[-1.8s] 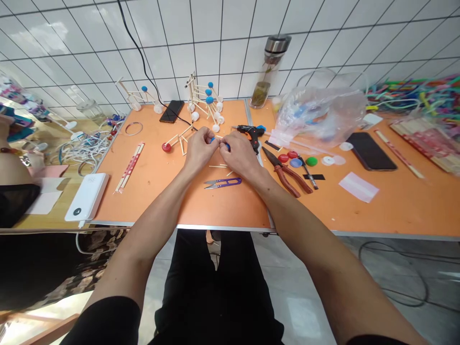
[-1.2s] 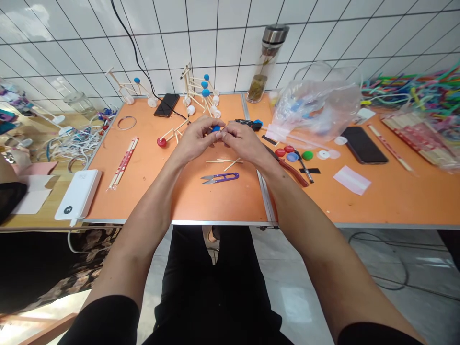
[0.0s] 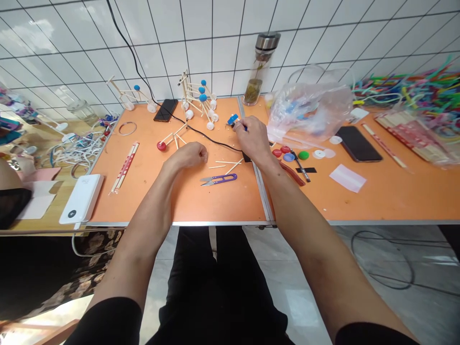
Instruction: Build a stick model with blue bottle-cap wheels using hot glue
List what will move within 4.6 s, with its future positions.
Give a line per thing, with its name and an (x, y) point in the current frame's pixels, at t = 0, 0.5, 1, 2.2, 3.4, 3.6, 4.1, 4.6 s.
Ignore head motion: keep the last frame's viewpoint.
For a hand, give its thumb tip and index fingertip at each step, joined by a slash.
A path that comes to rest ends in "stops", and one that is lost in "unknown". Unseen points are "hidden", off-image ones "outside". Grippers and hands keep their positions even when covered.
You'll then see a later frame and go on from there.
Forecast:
blue bottle cap: (233, 120) (237, 117) (236, 118) (222, 131) (218, 137) (210, 141) (200, 132) hidden
short wooden axle stick: (216, 167) (216, 167) (219, 170) hidden (226, 116) (221, 124) (221, 127) (222, 121)
thin wooden stick: (237, 125) (242, 123) (241, 124) hidden (222, 129) (216, 135) (212, 140) (211, 140)
left hand: (202, 162)/(204, 163) (205, 169)/(206, 170) (207, 171)/(209, 172) (228, 134)/(227, 130) (219, 128)/(220, 131) (219, 125)/(217, 135) (206, 113)/(203, 127) (203, 140)/(205, 141)
right hand: (238, 125)/(236, 132) (242, 123)/(239, 130) (241, 124)/(239, 131) (225, 135)/(227, 143) (220, 121)/(219, 131) (219, 132)/(224, 141) (223, 134)/(224, 142) (223, 132)/(221, 135)

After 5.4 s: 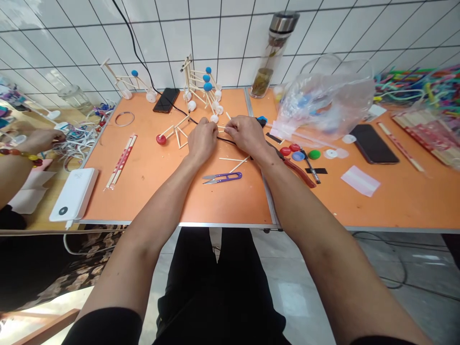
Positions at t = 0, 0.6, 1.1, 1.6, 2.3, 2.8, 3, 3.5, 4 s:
blue bottle cap: hidden (205, 130) (208, 128) (212, 128) (216, 129) (217, 127) (214, 124) (214, 119) (215, 118)
short wooden axle stick: (229, 117) (238, 105) (233, 110) (235, 109) (229, 118) (230, 118) (226, 122) (220, 122) (220, 122)
left hand: (216, 129)/(216, 135) (210, 125)/(209, 120) (209, 125)/(208, 123) (211, 134)/(213, 122) (216, 137)/(220, 118) (218, 134)/(219, 119) (216, 132)/(215, 121) (215, 126)/(215, 116) (217, 123)/(213, 110)
right hand: (227, 129)/(225, 133) (234, 120)/(232, 118) (223, 121)/(228, 119) (224, 116)/(229, 115) (217, 120)/(223, 122) (218, 121)/(222, 121) (221, 124)/(220, 125) (223, 126)/(221, 129) (221, 121)/(218, 132)

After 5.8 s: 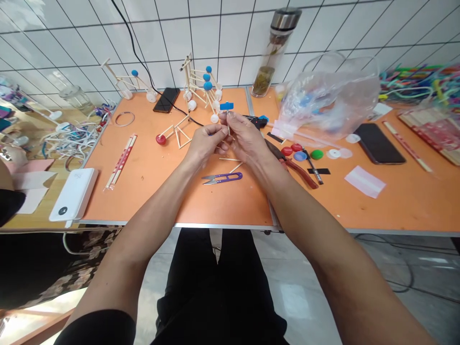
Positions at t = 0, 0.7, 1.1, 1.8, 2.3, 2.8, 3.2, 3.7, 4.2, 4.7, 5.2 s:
blue bottle cap: hidden hidden hidden (207, 131) (213, 129) (213, 128) (214, 125) (217, 123) (219, 120) (221, 120) (221, 124)
short wooden axle stick: (227, 117) (222, 125) (217, 132) (214, 131) (217, 128) (216, 129) (217, 128) hidden hidden hidden (226, 127)
left hand: (234, 127)/(229, 133) (219, 131)/(216, 134) (224, 131)/(215, 135) (210, 139)/(212, 124) (211, 126)/(215, 120) (212, 122)/(217, 114) (212, 120)/(213, 117) (214, 121)/(216, 114) (218, 117)/(216, 110) (219, 120)/(216, 109) (212, 114)/(215, 113)
right hand: (220, 105)/(218, 120) (221, 125)/(217, 108) (222, 131)/(218, 135) (220, 133)/(217, 137) (222, 130)/(218, 131) (221, 130)/(219, 130) (223, 130)/(218, 128) (224, 129)/(221, 130) (222, 124)/(220, 133) (222, 122)/(218, 130) (218, 122)/(229, 131)

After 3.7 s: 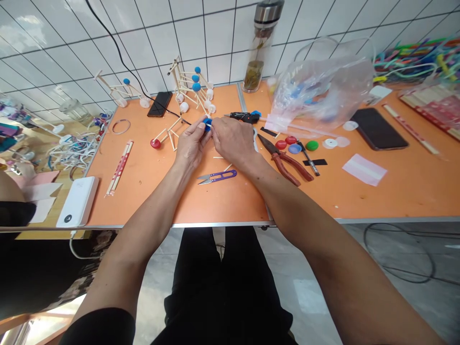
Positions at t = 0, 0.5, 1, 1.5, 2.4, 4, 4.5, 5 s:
blue bottle cap: hidden hidden hidden hidden (220, 119) (210, 147) (214, 152) (214, 152)
blue bottle cap: (207, 124) (209, 120) (210, 120) (210, 124) (202, 124) (196, 157) (199, 161) (199, 161)
short wooden axle stick: hidden hidden hidden (216, 126) (212, 121) (203, 151) (207, 157) (207, 157)
left hand: (205, 122)/(206, 114) (207, 118)/(205, 111) (209, 120)/(205, 109) (201, 115)/(205, 114) (196, 112)/(201, 113) (201, 146)/(201, 147) (197, 133)/(196, 135) (203, 142)/(197, 146)
right hand: (215, 128)/(213, 129) (213, 124)/(212, 133) (212, 121)/(209, 130) (207, 123)/(219, 130) (210, 112)/(220, 116) (216, 126)/(219, 128) (226, 130)/(223, 129) (239, 154)/(233, 159)

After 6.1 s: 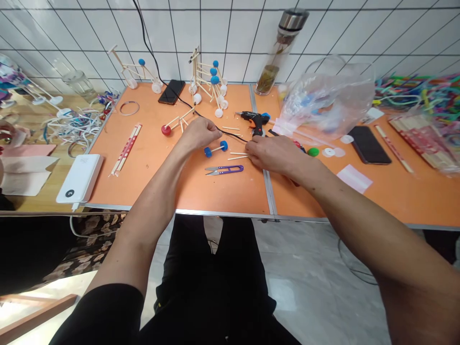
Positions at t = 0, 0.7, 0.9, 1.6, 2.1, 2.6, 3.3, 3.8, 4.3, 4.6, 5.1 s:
blue bottle cap: (224, 146) (227, 131) (228, 126) (231, 127) (231, 127) (217, 140) stops
short wooden axle stick: (216, 149) (220, 134) (222, 129) (226, 130) (226, 131) (212, 142) (214, 146) stops
pair of wooden sticks: (240, 155) (241, 152) (241, 152) (241, 152) (241, 152) (241, 152) (236, 156) (233, 152) (236, 124) (233, 123) (232, 130)
right hand: (252, 152)/(250, 152) (238, 128)/(230, 126) (243, 119)/(233, 116) (225, 131)/(223, 125) (225, 133)/(223, 126) (251, 154)/(243, 154) (246, 155)/(243, 159) (245, 153)/(237, 152) (237, 139)/(242, 127) (231, 138)/(239, 127) (225, 135)/(236, 127)

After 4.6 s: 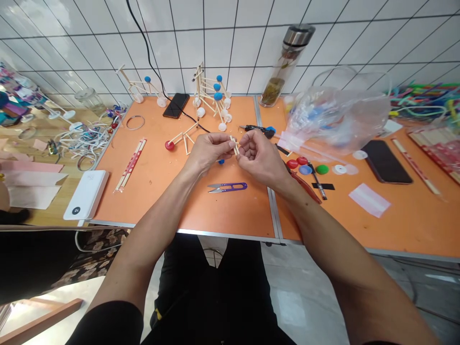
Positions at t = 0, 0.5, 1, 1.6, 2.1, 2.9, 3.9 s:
pair of wooden sticks: (235, 147) (234, 153) (230, 149) (230, 149) (219, 145) (213, 148) (225, 149)
left hand: (243, 141)/(235, 143) (247, 144)/(233, 145) (238, 137)/(227, 140) (239, 135)/(226, 140) (227, 133)/(218, 135) (217, 140)/(212, 139) (225, 139)/(219, 138)
right hand: (233, 157)/(241, 146) (228, 154)/(239, 146) (226, 156)/(237, 148) (226, 155)/(236, 150) (228, 154)/(236, 150) (228, 157)/(234, 154) (227, 156)/(232, 152)

